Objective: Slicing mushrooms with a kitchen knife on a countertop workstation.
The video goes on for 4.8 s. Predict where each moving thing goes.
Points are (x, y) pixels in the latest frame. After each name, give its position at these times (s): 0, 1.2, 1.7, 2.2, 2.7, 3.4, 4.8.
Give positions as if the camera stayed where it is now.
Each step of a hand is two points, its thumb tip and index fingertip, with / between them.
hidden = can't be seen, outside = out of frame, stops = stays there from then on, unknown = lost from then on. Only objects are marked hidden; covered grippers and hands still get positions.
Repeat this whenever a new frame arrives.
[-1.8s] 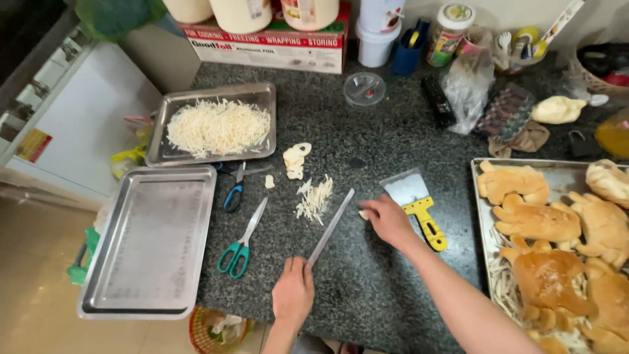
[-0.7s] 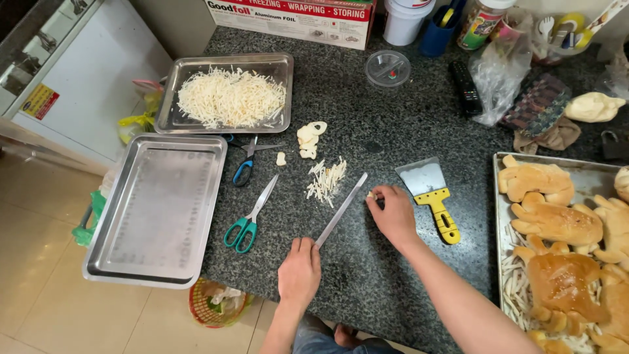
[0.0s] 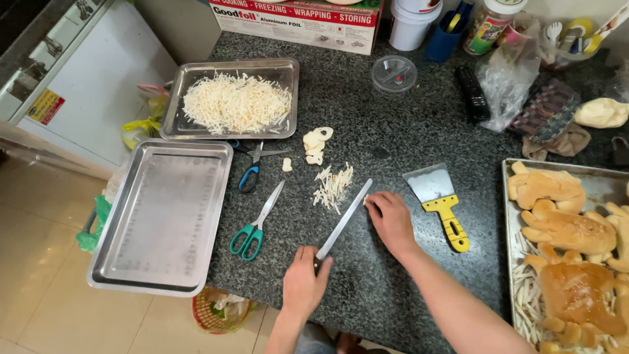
long kitchen knife: (340, 226) (350, 227) (349, 230) (352, 226) (340, 247) (347, 236) (341, 238)
left hand: (328, 261)/(317, 257) (330, 271)/(323, 273) (328, 273)/(321, 275) (331, 271)/(325, 272) (318, 294)/(310, 297) (325, 281)/(317, 282) (323, 279)/(316, 282)

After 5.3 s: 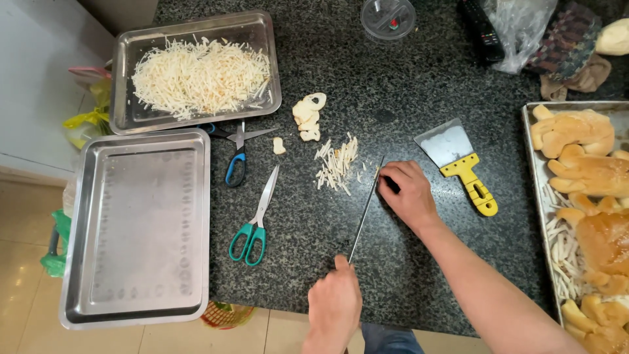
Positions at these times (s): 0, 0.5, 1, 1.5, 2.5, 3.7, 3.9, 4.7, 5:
long kitchen knife: (364, 217) (360, 227) (357, 224) (363, 215) (360, 220) (351, 237) (334, 233) (119, 265) (82, 265)
small pale mushroom wedge: (378, 171) (378, 173) (378, 173) (380, 172) (378, 174) (379, 176) (381, 173) (355, 198) (355, 198)
left hand: (350, 272)/(341, 274) (347, 281)/(339, 283) (344, 279)/(336, 283) (348, 269)/(341, 271) (346, 275)/(338, 278) (334, 295)/(325, 298) (326, 287)/(316, 288) (143, 307)/(152, 308) (93, 311)/(110, 310)
right hand: (383, 180)/(382, 174) (383, 180)/(382, 175) (382, 180)/(382, 176) (384, 180)/(383, 174) (381, 179)/(384, 176) (383, 178)/(383, 175) (385, 177)/(385, 174) (292, 211)/(290, 202) (199, 249)/(197, 235)

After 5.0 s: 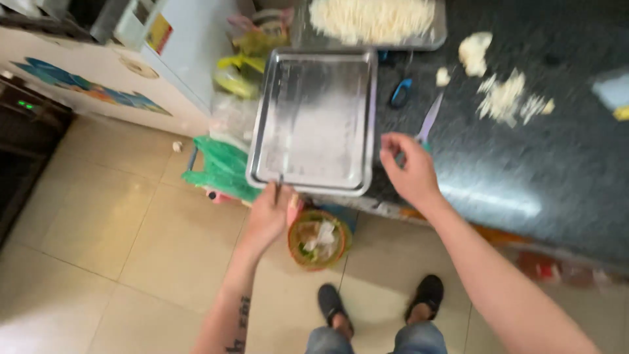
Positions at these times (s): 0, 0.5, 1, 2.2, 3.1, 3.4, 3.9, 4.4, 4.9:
long kitchen knife: (283, 148) (242, 133) (283, 130) (534, 173) (539, 166) (537, 169) (536, 170) (517, 186) (536, 169)
small pale mushroom wedge: (548, 106) (548, 106) (548, 106) (565, 132) stops
left hand: (288, 187)/(289, 196) (234, 180)/(238, 185) (269, 179)/(266, 181) (527, 211)/(511, 215) (521, 208)/(506, 209) (520, 210)/(505, 212) (521, 209)/(505, 213) (499, 227)/(486, 227) (518, 210)/(503, 211)
right hand: (383, 154)/(384, 141) (391, 161)/(395, 147) (471, 162)/(478, 149) (561, 140)/(566, 131) stops

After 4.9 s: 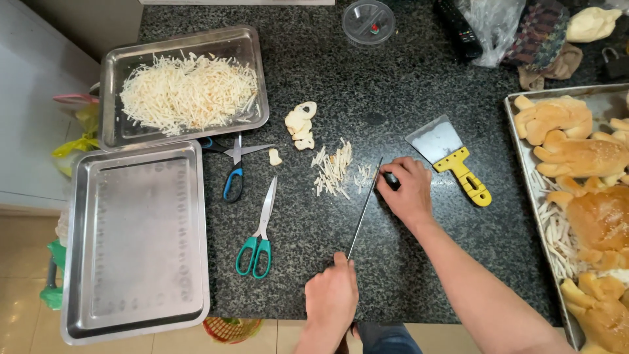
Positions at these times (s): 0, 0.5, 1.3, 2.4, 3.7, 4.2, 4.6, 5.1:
long kitchen knife: (363, 214) (357, 228) (362, 214) (364, 212) (358, 230) (348, 232) (367, 232) (331, 198)
left hand: (349, 264)/(339, 267) (343, 279)/(335, 283) (349, 264)/(340, 268) (350, 262)/(342, 268) (345, 283)/(336, 285) (341, 276)/(328, 279) (343, 292)/(335, 284) (313, 242)/(312, 233)
right hand: (380, 179)/(382, 173) (379, 178)/(380, 174) (379, 180)/(380, 175) (380, 180)/(382, 175) (379, 178)/(381, 175) (397, 169)/(397, 165) (411, 166)/(407, 159) (419, 160)/(409, 160)

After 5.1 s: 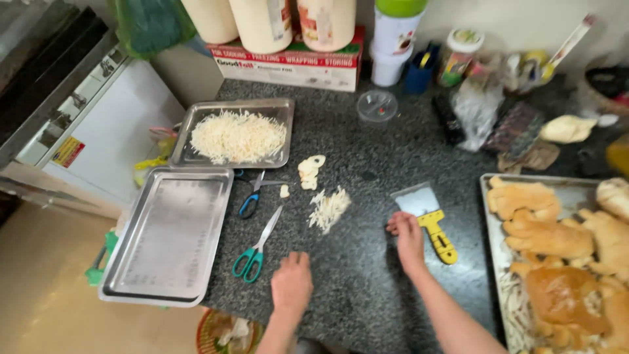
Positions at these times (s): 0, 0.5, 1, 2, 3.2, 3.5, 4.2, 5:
long kitchen knife: (322, 236) (322, 233) (260, 202) (289, 211) (347, 247) (349, 245) (349, 247) (347, 252)
small oblong mushroom slice: (284, 191) (284, 191) (284, 191) (358, 208) (366, 219) stops
left hand: (300, 271)/(301, 263) (300, 264)/(297, 262) (245, 243)/(245, 241) (262, 247)/(262, 246) (335, 285)/(325, 291) (337, 288)/(327, 290) (334, 291)/(324, 294) (330, 298)/(321, 300)
right hand: (401, 218)/(394, 218) (391, 224)/(391, 216) (305, 196)/(307, 193) (361, 217)/(371, 211) (366, 226)/(369, 217) (363, 226)/(364, 220) stops

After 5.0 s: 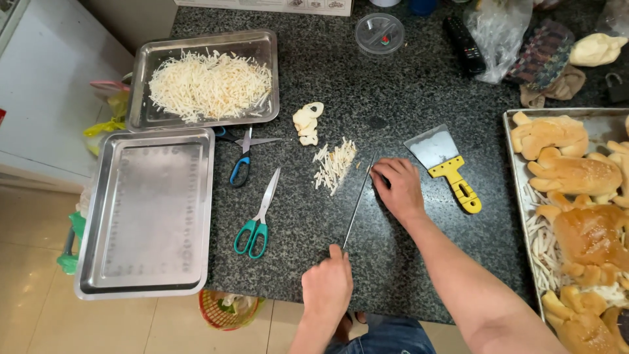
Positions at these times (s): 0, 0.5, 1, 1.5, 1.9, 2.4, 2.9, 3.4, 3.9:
long kitchen knife: (357, 206) (360, 198) (353, 217) (357, 207) (360, 199) (355, 213) (358, 205) (358, 210) (354, 224)
left hand: (343, 257)/(334, 260) (346, 244)/(338, 247) (339, 268)/(331, 269) (342, 256)/(334, 260) (347, 255)/(339, 251) (344, 262)/(334, 262) (346, 254)/(338, 258) (347, 258)/(340, 262) (342, 277)/(333, 278)

